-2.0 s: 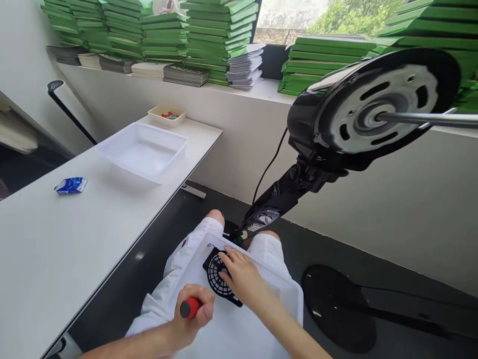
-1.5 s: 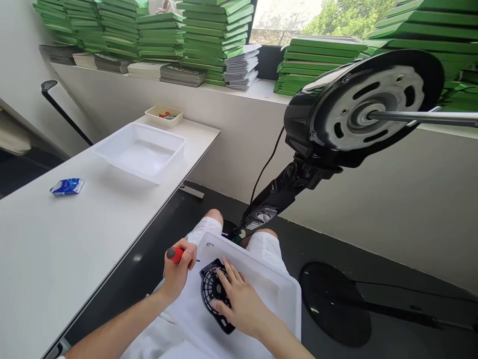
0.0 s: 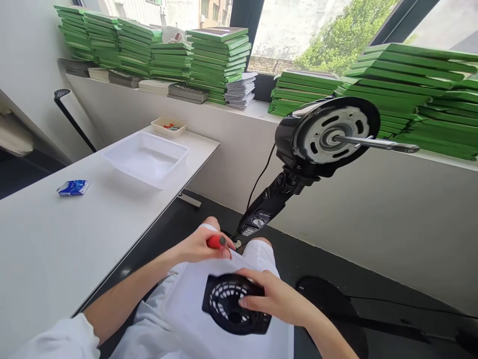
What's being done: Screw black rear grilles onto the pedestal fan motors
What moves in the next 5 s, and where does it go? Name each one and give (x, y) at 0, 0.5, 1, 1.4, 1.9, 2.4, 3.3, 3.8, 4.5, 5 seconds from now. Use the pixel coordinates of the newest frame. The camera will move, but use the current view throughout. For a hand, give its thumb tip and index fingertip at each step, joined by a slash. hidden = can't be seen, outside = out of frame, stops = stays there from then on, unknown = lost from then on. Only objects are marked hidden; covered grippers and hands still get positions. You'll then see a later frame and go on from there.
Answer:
black round rear grille: (235, 303) (270, 255) hidden (383, 134) (355, 130) (348, 130) (371, 137) (349, 130) (361, 135) (364, 132)
red-handled screwdriver: (219, 242) (234, 232) (293, 186) (287, 152) (279, 144) (281, 143) (292, 144) (282, 146) (289, 147) (291, 144)
left hand: (234, 258)/(236, 254) (250, 243)/(238, 240) (353, 192)/(325, 153) (313, 151)/(292, 167) (300, 141)/(276, 158) (300, 140)/(305, 113) (317, 134)/(318, 119) (306, 132)/(300, 115) (313, 135)/(312, 116) (313, 136)/(315, 115)
right hand: (242, 299)/(233, 285) (333, 246)/(307, 218) outside (413, 139)/(393, 128) (384, 129)/(367, 160) (372, 132)/(352, 121) (405, 138)/(378, 130) (388, 125)/(361, 119) (401, 128)/(366, 126) (408, 127)/(364, 130)

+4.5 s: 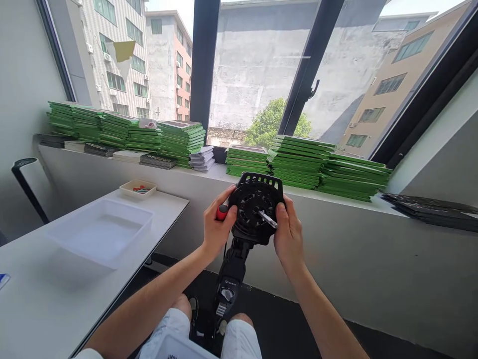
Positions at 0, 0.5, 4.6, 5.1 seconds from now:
red-handled screwdriver: (223, 212) (223, 210) (195, 342) (178, 345)
left hand: (235, 204)/(234, 188) (236, 204)/(235, 188) (213, 346)/outside (199, 341)/outside

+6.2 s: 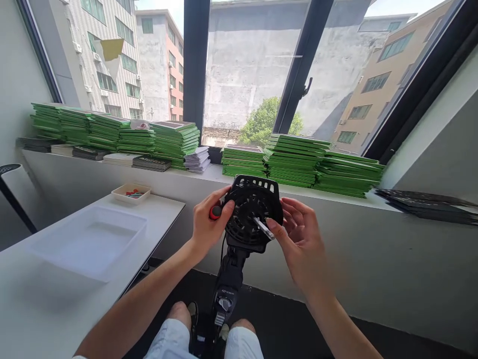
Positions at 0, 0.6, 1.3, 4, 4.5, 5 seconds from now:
red-handled screwdriver: (216, 211) (218, 207) (219, 210) hidden hidden (339, 310)
left hand: (233, 202)/(232, 189) (233, 196)/(234, 186) (234, 198)/(232, 189) (249, 195)/(252, 177) (249, 196)/(251, 177) (248, 193)/(247, 177)

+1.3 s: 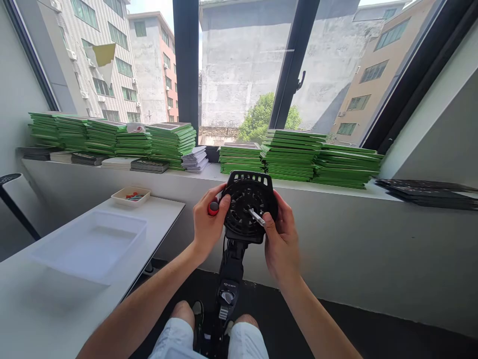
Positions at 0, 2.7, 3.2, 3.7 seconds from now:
red-handled screwdriver: (214, 207) hidden hidden (326, 297)
left hand: (228, 194)/(226, 186) (241, 191)/(244, 173) (241, 192)/(243, 173) (240, 189)/(240, 173)

